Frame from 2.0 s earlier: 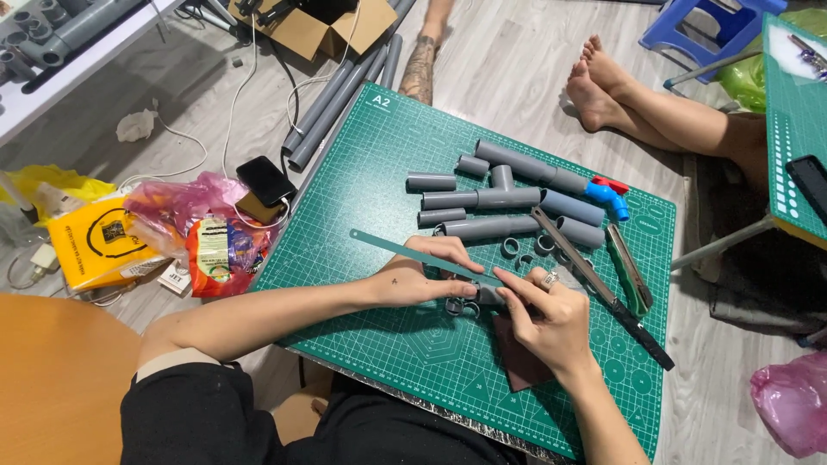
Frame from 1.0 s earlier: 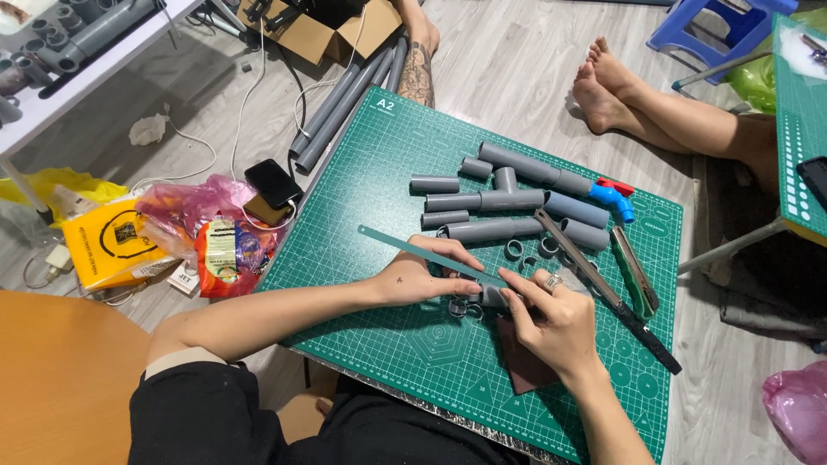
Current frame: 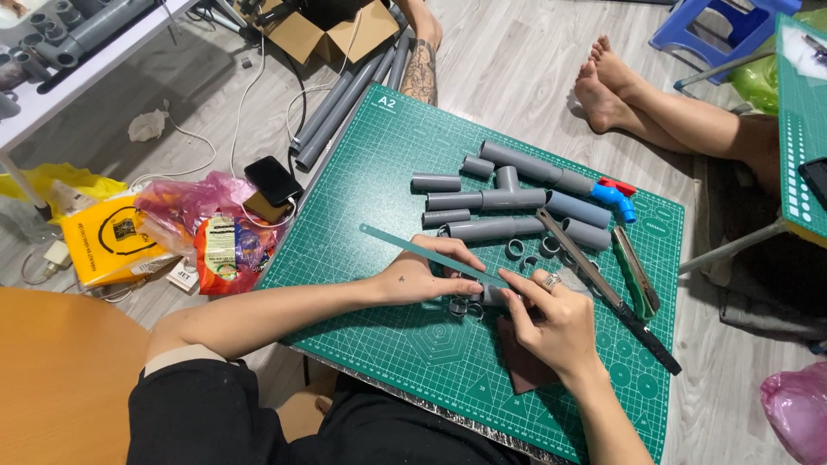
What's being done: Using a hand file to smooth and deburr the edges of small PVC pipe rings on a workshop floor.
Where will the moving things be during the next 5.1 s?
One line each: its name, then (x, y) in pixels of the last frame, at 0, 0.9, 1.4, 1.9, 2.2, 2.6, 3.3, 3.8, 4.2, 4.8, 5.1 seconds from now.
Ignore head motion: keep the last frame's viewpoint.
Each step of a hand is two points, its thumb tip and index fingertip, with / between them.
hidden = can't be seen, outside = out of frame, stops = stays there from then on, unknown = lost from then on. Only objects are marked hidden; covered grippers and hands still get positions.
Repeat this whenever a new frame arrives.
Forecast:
right hand: (505, 288)/(499, 276) (503, 288)/(495, 272) (507, 285)/(504, 266) (531, 282)/(517, 261) (529, 282)/(517, 262) (526, 280)/(516, 263) (526, 283)/(516, 259) (514, 280)/(499, 279) (523, 280)/(505, 279) (539, 278)/(517, 281) (528, 284)/(506, 285)

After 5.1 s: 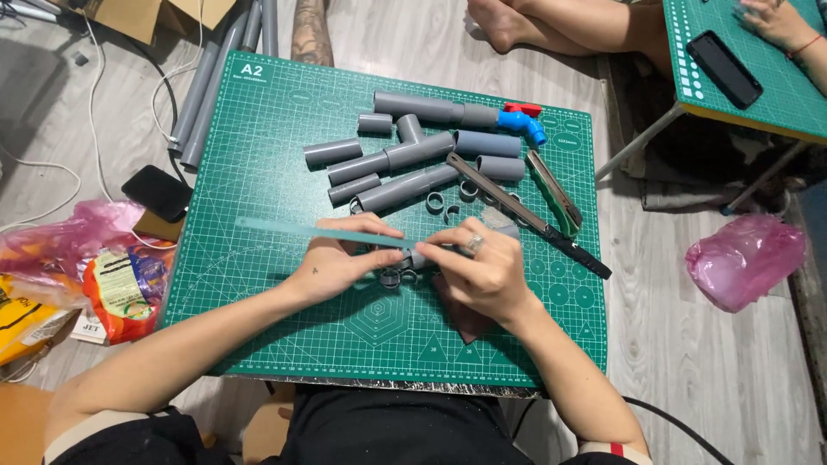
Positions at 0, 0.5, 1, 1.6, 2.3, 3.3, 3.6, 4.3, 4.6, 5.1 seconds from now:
thin teal hacksaw blade: (328, 234) (352, 224) (335, 233) (331, 241) (357, 249) (362, 248) (360, 239) (354, 235) (348, 237) (349, 241)
right hand: (442, 245)/(420, 252) (450, 238)/(430, 245) (441, 242)/(425, 249) (440, 243)/(426, 252) (452, 256)/(436, 248) (457, 248)/(444, 237) (456, 248)/(443, 239) (446, 247)/(436, 240) stops

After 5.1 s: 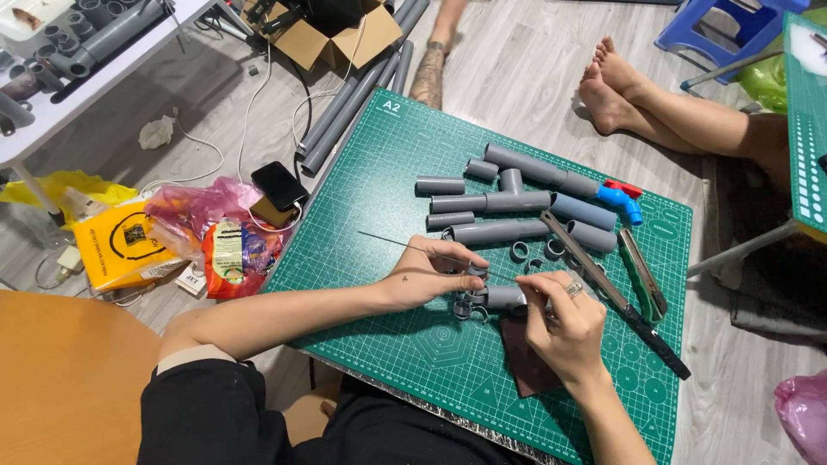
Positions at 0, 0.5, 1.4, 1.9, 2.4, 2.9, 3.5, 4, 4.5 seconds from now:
thin teal hacksaw blade: (441, 257) (473, 242) (444, 258) (448, 250) (448, 250) (446, 252) (446, 250) (443, 251) (443, 260)
small gray PVC ring: (476, 271) (464, 247) (476, 268) stops
left hand: (478, 290)/(485, 269) (477, 262)/(474, 242) (484, 282)/(483, 258) (486, 278)/(484, 254) (487, 277)/(484, 254) (484, 282)/(482, 256) (485, 285)/(485, 257) (479, 269)/(487, 256) (482, 275)/(486, 263)
right hand: (528, 289)/(521, 279) (559, 269)/(547, 271) (534, 276)/(522, 277) (530, 276)/(522, 276) stops

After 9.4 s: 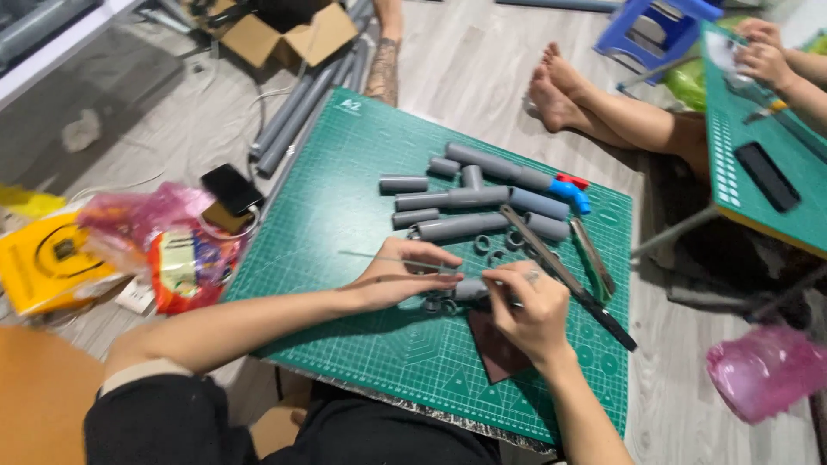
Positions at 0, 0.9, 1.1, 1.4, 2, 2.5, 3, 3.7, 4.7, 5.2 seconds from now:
thin teal hacksaw blade: (413, 264) (418, 271) (418, 267) (415, 264) (424, 266) (418, 270) (419, 274) (419, 276) (420, 283) (407, 287)
left hand: (453, 282)/(458, 259) (451, 290)/(459, 268) (456, 290)/(463, 268) (459, 285)/(464, 265) (453, 287)/(458, 265) (458, 286)/(463, 266) (457, 289)/(464, 268) (459, 292)/(463, 270) (459, 296)/(465, 277) (455, 294)/(462, 278)

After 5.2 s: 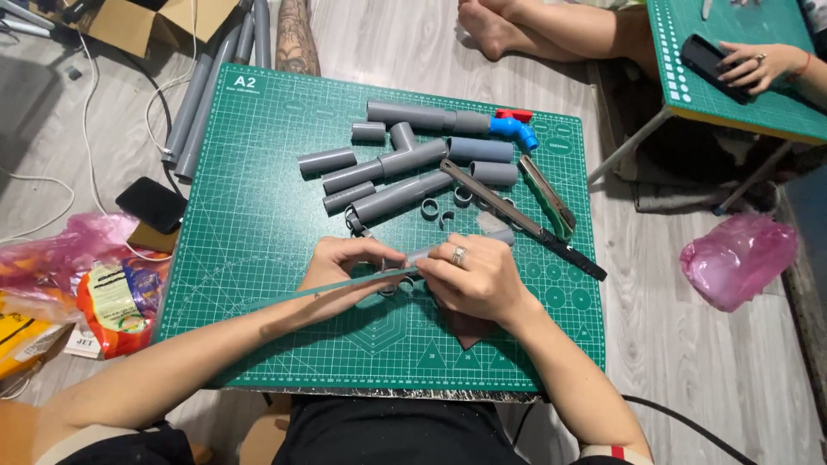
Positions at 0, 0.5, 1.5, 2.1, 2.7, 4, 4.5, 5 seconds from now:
thin teal hacksaw blade: (344, 284) (349, 281) (349, 266) (366, 264) (356, 271) (338, 256) (343, 266) (343, 267)
small gray PVC ring: (393, 267) (394, 265) (399, 257) (396, 255) (395, 258) (395, 250) stops
left hand: (401, 277)/(404, 259) (405, 278)/(405, 256) (403, 268)/(406, 245) stops
right hand: (421, 260)/(424, 267) (421, 258)/(421, 267) (428, 255)/(426, 261) (431, 253)/(431, 258) (425, 256)/(422, 260) (421, 243)/(420, 252) stops

